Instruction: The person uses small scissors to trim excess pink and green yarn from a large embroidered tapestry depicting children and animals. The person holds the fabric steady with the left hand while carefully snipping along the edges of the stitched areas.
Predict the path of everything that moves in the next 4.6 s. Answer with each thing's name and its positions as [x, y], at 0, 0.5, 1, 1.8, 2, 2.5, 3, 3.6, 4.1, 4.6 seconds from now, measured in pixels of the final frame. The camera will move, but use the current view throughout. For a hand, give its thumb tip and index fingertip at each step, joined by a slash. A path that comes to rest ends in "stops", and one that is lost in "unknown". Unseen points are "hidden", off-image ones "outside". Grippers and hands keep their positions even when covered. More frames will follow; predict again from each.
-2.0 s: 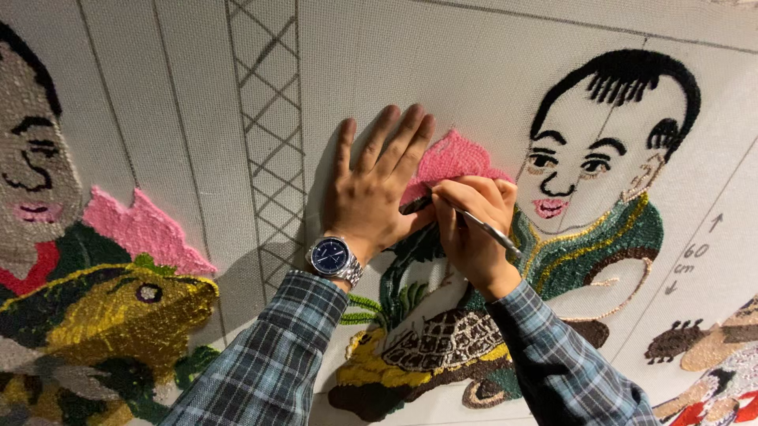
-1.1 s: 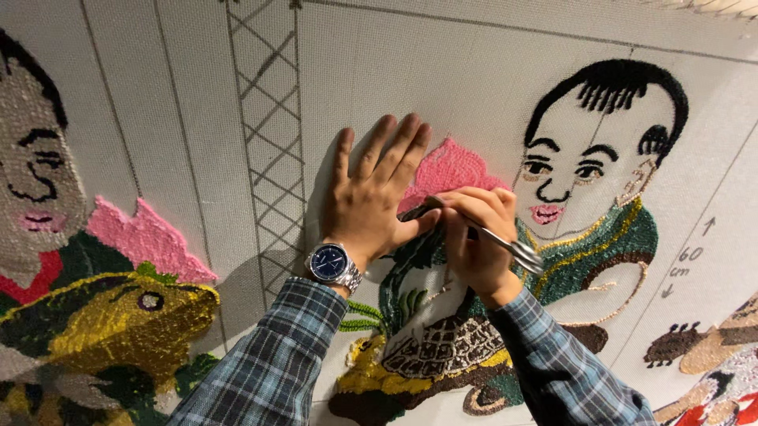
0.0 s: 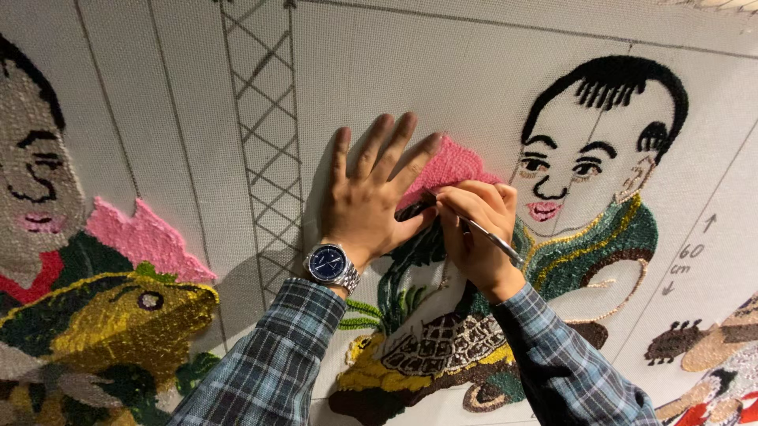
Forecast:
small silver scissors: [477, 230] [480, 225] [480, 226] [487, 228] [480, 225] [481, 226] [484, 213] [485, 216] [483, 215] [476, 211]
left hand: [436, 214]/[440, 138] [437, 212]/[435, 136] [436, 216]/[434, 138] [439, 214]/[435, 136] [440, 216]/[434, 138] [439, 212]/[432, 135] [443, 214]/[420, 132] stops
right hand: [441, 201]/[443, 194] [446, 202]/[446, 198] [444, 201]/[445, 195] [450, 201]/[450, 197] [445, 201]/[445, 194] [447, 203]/[447, 199] [446, 188]/[446, 182] [446, 190]/[447, 186] [444, 188]/[444, 182] [439, 186]/[441, 181]

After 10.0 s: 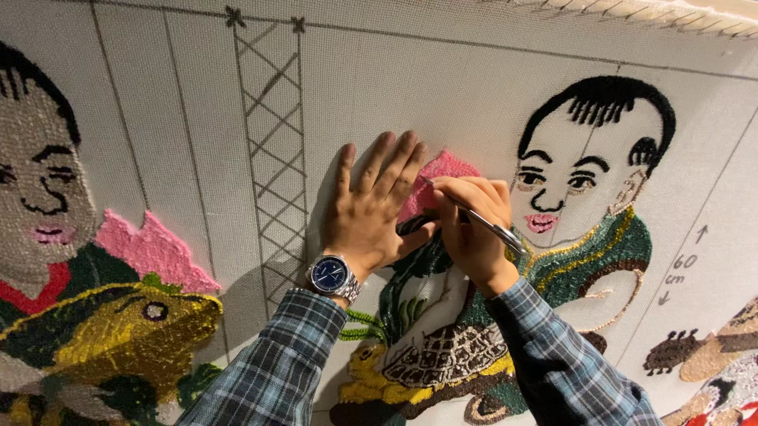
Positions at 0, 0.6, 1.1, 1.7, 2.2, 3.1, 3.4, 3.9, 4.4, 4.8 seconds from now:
small silver scissors: [474, 215] [474, 215] [540, 202] [529, 242] [493, 230] [484, 228] [494, 229] [485, 230] [491, 230] [482, 229]
right hand: [439, 192]/[441, 187] [437, 190]/[438, 185] [504, 196]/[494, 189] [490, 226]/[489, 212] [462, 221]/[462, 205] [454, 217]/[455, 205] [462, 213]/[464, 202] [454, 212]/[457, 202] [458, 211]/[460, 203] [449, 210]/[451, 201]

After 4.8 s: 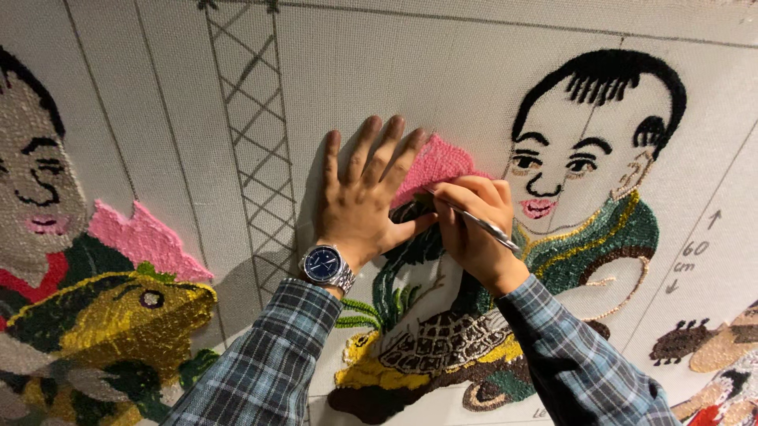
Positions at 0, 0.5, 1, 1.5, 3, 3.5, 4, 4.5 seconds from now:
small silver scissors: [473, 219] [475, 222] [474, 219] [477, 225] [477, 224] [487, 229] [488, 228] [495, 222]
left hand: [436, 221]/[420, 134] [438, 222]/[421, 135] [437, 219]/[421, 135] [439, 221]/[419, 135] [428, 211]/[434, 145] stops
right hand: [439, 199]/[440, 190] [442, 199]/[443, 192] [440, 198]/[440, 189] [444, 205]/[443, 192] [440, 200]/[442, 191] [454, 208]/[456, 201] [453, 205]/[455, 199] [459, 199]/[460, 188]

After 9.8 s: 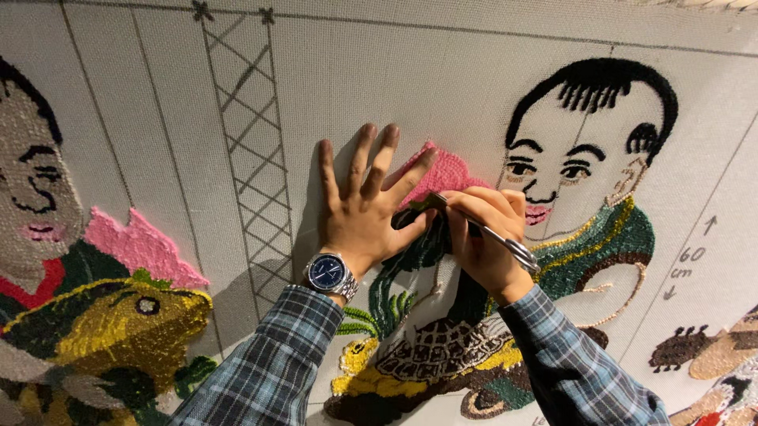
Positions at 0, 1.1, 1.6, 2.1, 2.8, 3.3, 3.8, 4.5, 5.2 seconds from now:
small silver scissors: [486, 231] [481, 225] [479, 219] [490, 225] [484, 224] [488, 225] [485, 219] [492, 212] [490, 213]
right hand: [450, 206]/[452, 200] [447, 200]/[447, 196] [444, 196]/[445, 191] [454, 199]/[454, 193] [448, 199]/[450, 193] [450, 200]/[450, 194] [450, 197]/[451, 191] [456, 189]/[459, 183] [454, 189]/[456, 182]

